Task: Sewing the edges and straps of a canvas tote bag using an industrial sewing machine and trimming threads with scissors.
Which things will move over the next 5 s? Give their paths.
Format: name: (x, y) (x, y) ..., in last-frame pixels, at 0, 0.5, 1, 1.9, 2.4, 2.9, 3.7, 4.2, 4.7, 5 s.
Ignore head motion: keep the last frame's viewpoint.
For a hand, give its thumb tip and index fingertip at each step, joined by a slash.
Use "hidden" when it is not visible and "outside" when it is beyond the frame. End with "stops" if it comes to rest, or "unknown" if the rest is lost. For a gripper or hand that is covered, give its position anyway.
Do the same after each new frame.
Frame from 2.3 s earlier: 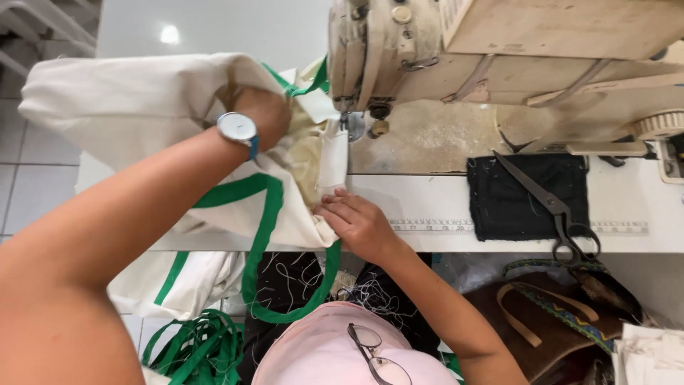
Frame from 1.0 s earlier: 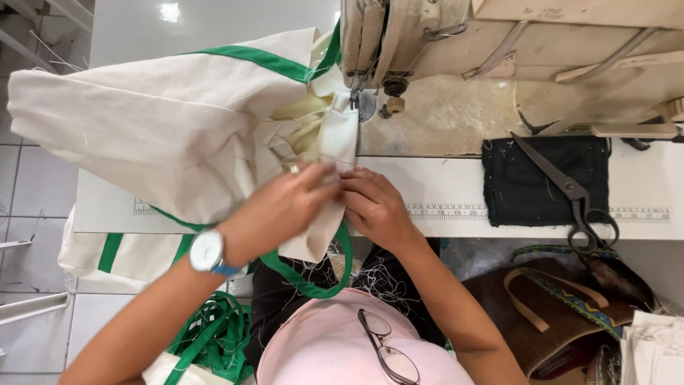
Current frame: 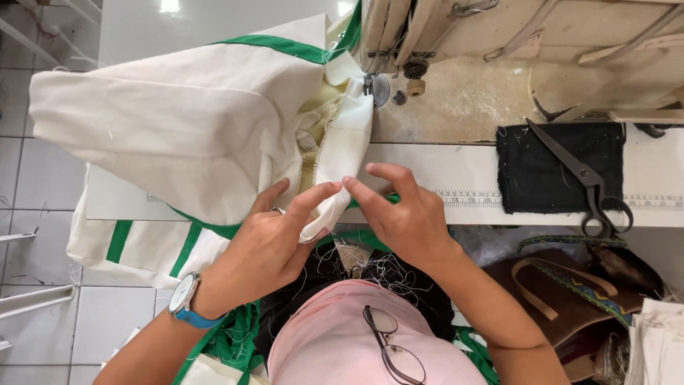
cream canvas tote bag with green straps: (208, 126) (219, 130) (215, 122) (217, 119) (216, 119) (216, 109) (226, 99) (226, 110) (221, 109) (219, 101)
left hand: (305, 231)/(331, 186) (364, 220)/(367, 198) (344, 142)/(342, 107) (348, 160)/(366, 143) (343, 163)/(365, 154) (341, 144)/(363, 136) (375, 118)/(354, 135) (366, 175)/(356, 158) (361, 167)/(363, 142) (352, 155)/(355, 137)
right hand: (359, 196)/(348, 182) (364, 215)/(363, 212) (358, 214)/(361, 219) (363, 210)/(363, 212) (357, 213)/(361, 219) (361, 193)/(362, 201) (367, 185)/(368, 189) (369, 191)/(369, 197) (367, 192)/(363, 199) (360, 185)/(358, 191)

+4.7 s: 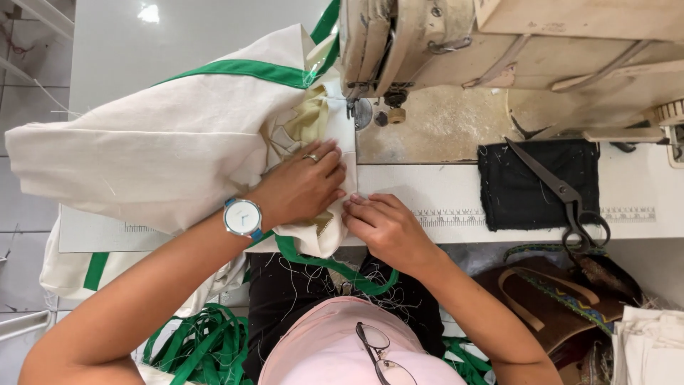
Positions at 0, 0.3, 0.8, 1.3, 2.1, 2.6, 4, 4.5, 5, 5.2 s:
cream canvas tote bag with green straps: (198, 139) (193, 127) (182, 95) (191, 69) (222, 145) (224, 140) (237, 150) (241, 139) (226, 94) (227, 72)
left hand: (345, 191)/(345, 165) (335, 178)/(338, 159) (329, 137)/(333, 118) (323, 95)/(325, 81) (366, 200)/(362, 178) (348, 157)/(345, 149) (366, 202)/(371, 175) (347, 191)/(365, 172) (337, 149)/(346, 118) (334, 121)/(339, 94)
right hand: (350, 219)/(347, 224) (343, 210)/(342, 215) (347, 163)/(340, 166) (373, 143)/(354, 137) (367, 166)/(353, 155) (369, 152)/(352, 142) (349, 213)/(355, 219) (357, 209)/(360, 213) (350, 163)/(349, 168) (350, 141)/(347, 146)

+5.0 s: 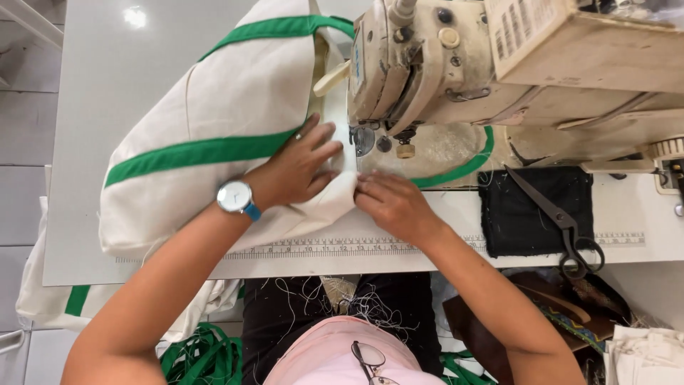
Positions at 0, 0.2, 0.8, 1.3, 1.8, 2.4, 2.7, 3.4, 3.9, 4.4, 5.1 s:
cream canvas tote bag with green straps: (230, 128) (232, 105) (238, 144) (278, 144) (255, 202) (234, 146) (236, 144) (239, 167) stops
left hand: (338, 176)/(348, 145) (336, 149)/(342, 122) (340, 252)/(343, 247) (266, 87)/(272, 48) (356, 342)/(345, 330) (316, 193)/(294, 159) (325, 190)/(332, 160) (321, 220)/(328, 226) outside (315, 310)/(317, 317) (281, 259)/(288, 262)
right hand: (354, 195)/(352, 199) (353, 171)/(351, 175) (358, 178)/(348, 168) (365, 178)/(363, 180) (363, 191)/(359, 183) (345, 249)/(338, 242) (346, 247)/(337, 240) (450, 222)/(455, 200) (549, 195)/(549, 186) (541, 188)/(535, 175) (492, 210)/(490, 200)

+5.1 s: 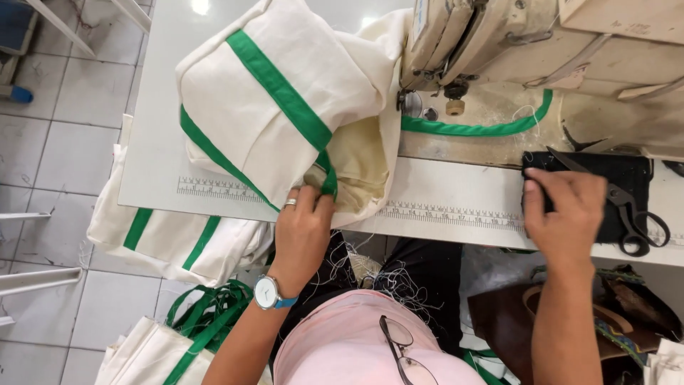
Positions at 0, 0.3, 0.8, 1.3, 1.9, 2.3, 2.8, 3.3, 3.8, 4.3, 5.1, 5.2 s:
large black scissors: (616, 195) (614, 198) (489, 241) (391, 227) (600, 226) (612, 225) (611, 208) (605, 204) (503, 242) (459, 238) (493, 229) (513, 231)
left hand: (322, 200)/(328, 203) (314, 225)/(317, 226) (306, 266)/(309, 266) (333, 295)/(336, 291) (288, 200)/(271, 188) (274, 328)/(301, 353) (382, 282)/(370, 282) (382, 211)/(376, 215) (359, 235)/(356, 241) (386, 271)/(379, 273) (360, 276)/(356, 246) (342, 290)/(331, 236)
right hand: (535, 181)/(534, 170) (582, 190)/(599, 167) (436, 242)/(450, 234) (348, 236)/(358, 226) (560, 204)/(574, 188) (575, 201)/(589, 188) (534, 196)/(535, 180) (573, 199)/(598, 172) (469, 235)/(471, 224) (419, 238)/(426, 227) (445, 225)/(464, 223) (465, 224)/(481, 222)

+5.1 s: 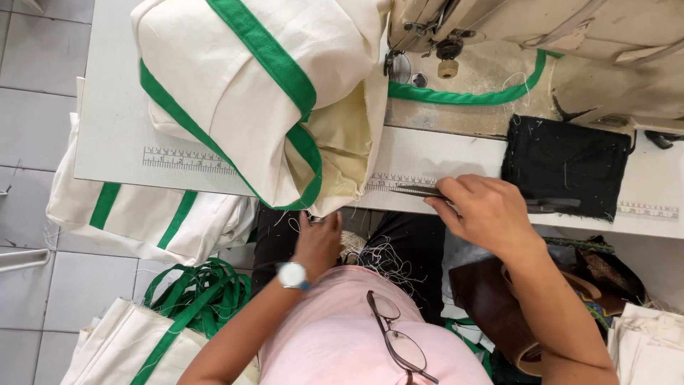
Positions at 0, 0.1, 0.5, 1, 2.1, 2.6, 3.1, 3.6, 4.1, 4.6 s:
cream canvas tote bag with green straps: (267, 91) (267, 91) (267, 91) (267, 91) (267, 91) (267, 91) (267, 91) (279, 79) (275, 71) (273, 79)
large black scissors: (481, 199) (501, 202) (600, 203) (598, 179) (588, 155) (595, 161) stops
left hand: (344, 250)/(341, 220) (327, 264)/(314, 210) (332, 244)/(327, 203) (416, 266)/(429, 249) (397, 267)/(413, 263) (433, 293)/(469, 260) (433, 287)/(449, 250) (371, 186)/(352, 192) (340, 164)/(324, 162) (286, 217)/(271, 203)
right hand: (433, 195)/(452, 194) (453, 195)/(469, 192) (559, 184)/(578, 182) (573, 148)/(577, 144) (574, 154)/(570, 152) unknown

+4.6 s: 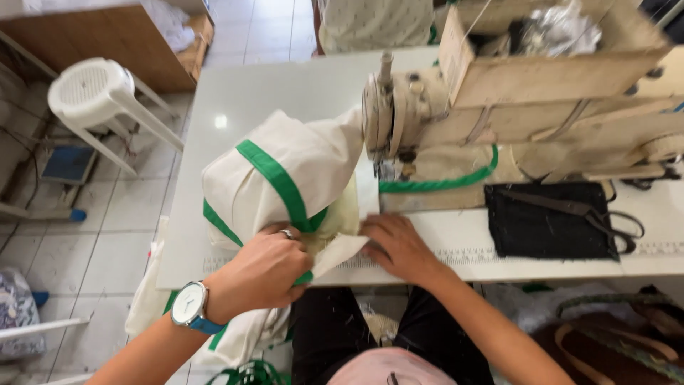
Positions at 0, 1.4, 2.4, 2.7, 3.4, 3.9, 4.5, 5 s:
cream canvas tote bag with green straps: (291, 192) (295, 197) (292, 181) (292, 165) (290, 139) (288, 125) (298, 124) (277, 156)
left hand: (305, 292)/(293, 281) (362, 230)/(381, 218) (360, 213)/(373, 198) (357, 188)/(373, 176) (334, 113)/(326, 136) (332, 70)/(341, 57) (346, 49)/(363, 26) (297, 37)/(307, 19)
right hand: (363, 249)/(358, 232) (371, 254)/(364, 255) (368, 234)/(361, 230) (367, 207)/(362, 207) (377, 189)/(370, 194) (380, 190)/(378, 200) (378, 188)/(373, 196) (371, 189)/(375, 194)

